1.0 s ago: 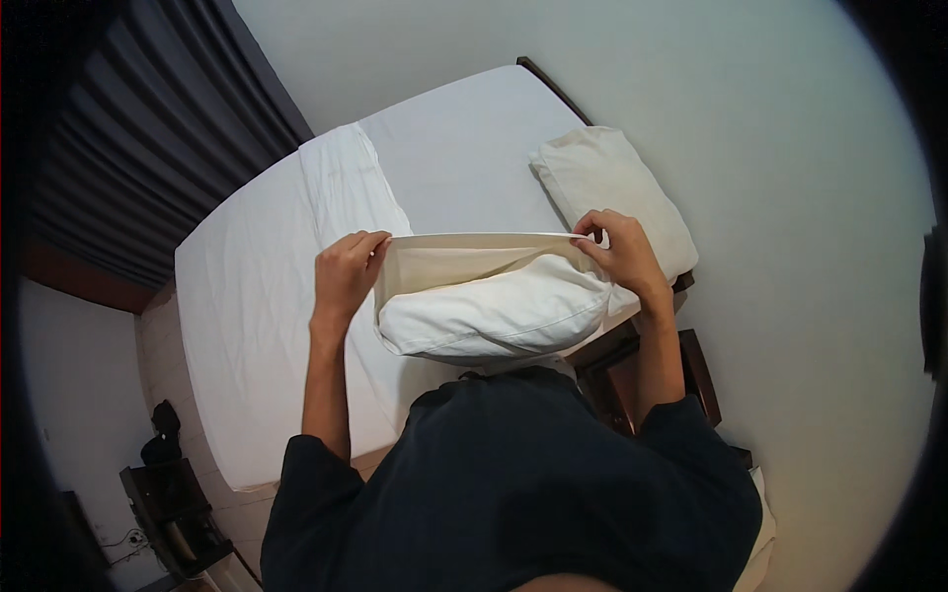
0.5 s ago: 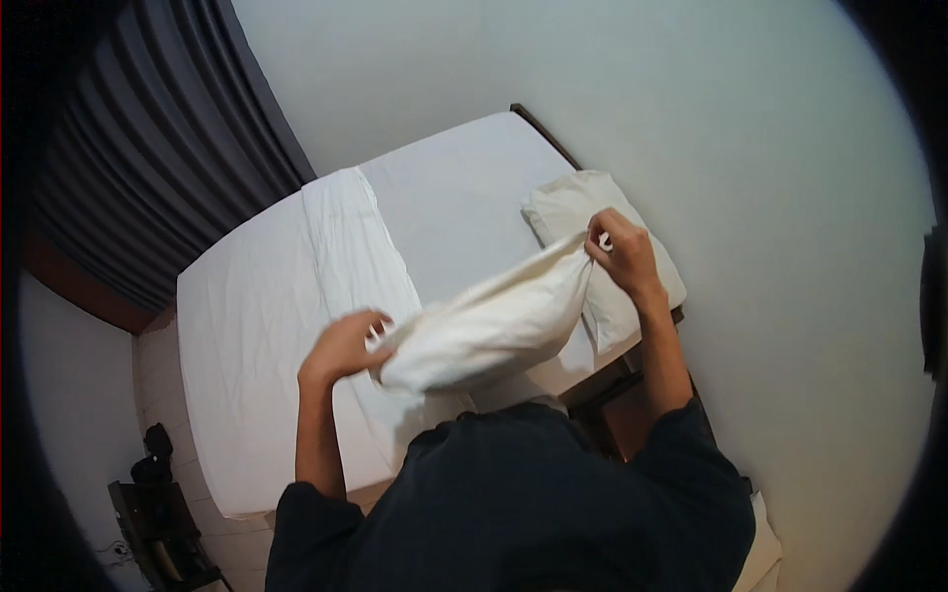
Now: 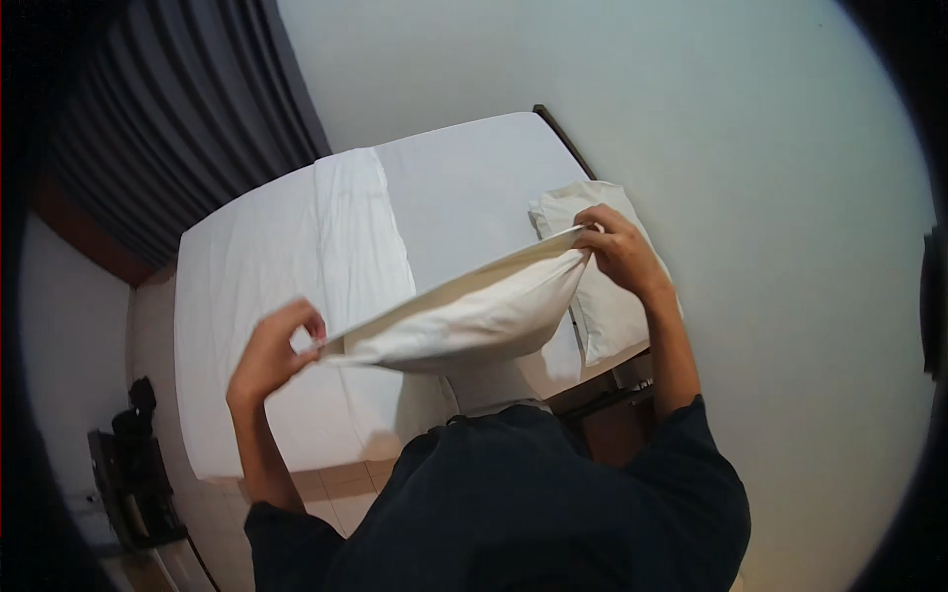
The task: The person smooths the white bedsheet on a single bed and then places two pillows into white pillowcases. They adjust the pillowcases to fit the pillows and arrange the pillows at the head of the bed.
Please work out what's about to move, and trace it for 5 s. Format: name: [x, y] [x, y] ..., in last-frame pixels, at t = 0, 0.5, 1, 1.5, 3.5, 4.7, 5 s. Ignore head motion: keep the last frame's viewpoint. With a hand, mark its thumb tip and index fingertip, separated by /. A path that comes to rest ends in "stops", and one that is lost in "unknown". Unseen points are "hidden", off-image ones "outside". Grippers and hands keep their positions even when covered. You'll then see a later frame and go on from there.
white pillow in pillowcase: [474, 315] [474, 292] [477, 271] [477, 265] [521, 169] [545, 144] [545, 144]
white pillow in pillowcase: [604, 281] [604, 281] [604, 281] [604, 281] [604, 281] [601, 268] [612, 254]
left hand: [318, 351]/[313, 336] [323, 281]/[332, 284] [298, 271]/[301, 270] [346, 200]/[330, 191] [491, 166]/[479, 164] [575, 285]/[556, 290] [584, 273]/[565, 268]
right hand: [588, 243]/[585, 243] [615, 220]/[612, 215] [651, 174]/[663, 171] [588, 143]/[591, 141] [618, 136]/[614, 149] [662, 291]/[662, 300] [682, 253]/[679, 257]

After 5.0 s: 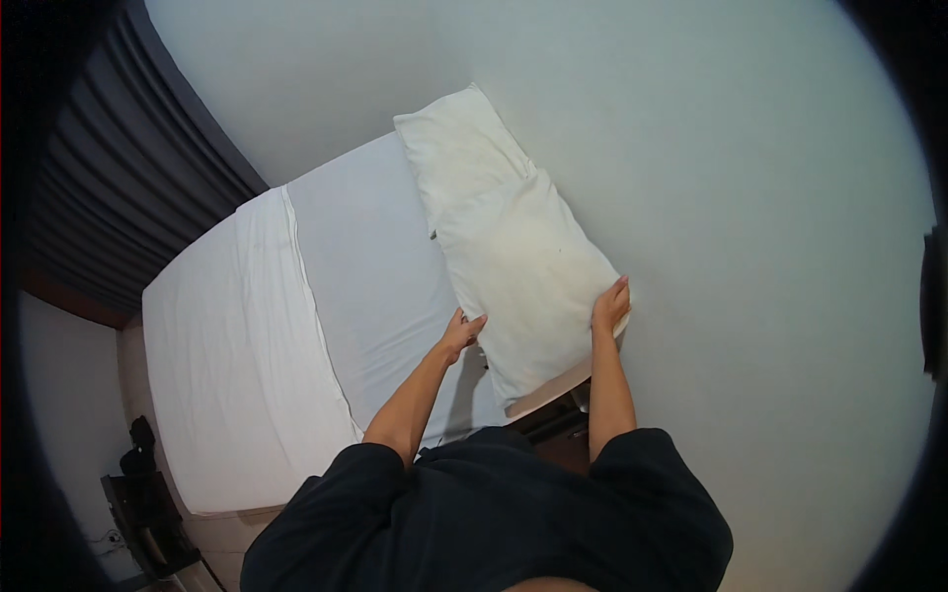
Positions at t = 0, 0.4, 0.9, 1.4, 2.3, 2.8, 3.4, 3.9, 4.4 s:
left hand: [488, 316]/[475, 306] [514, 374]/[502, 343] [457, 428]/[457, 406] [456, 450]/[455, 432] [365, 475]/[352, 478] [311, 470]/[299, 466] [324, 485]/[316, 485] [343, 543]/[348, 546] [317, 563]/[324, 562]
right hand: [616, 277]/[618, 278] [525, 316]/[548, 288] [512, 357]/[522, 316] [488, 398]/[488, 366] [417, 426]/[419, 401] [361, 434]/[373, 417] [396, 471]/[407, 458] [422, 533]/[431, 524] [379, 538]/[389, 531]

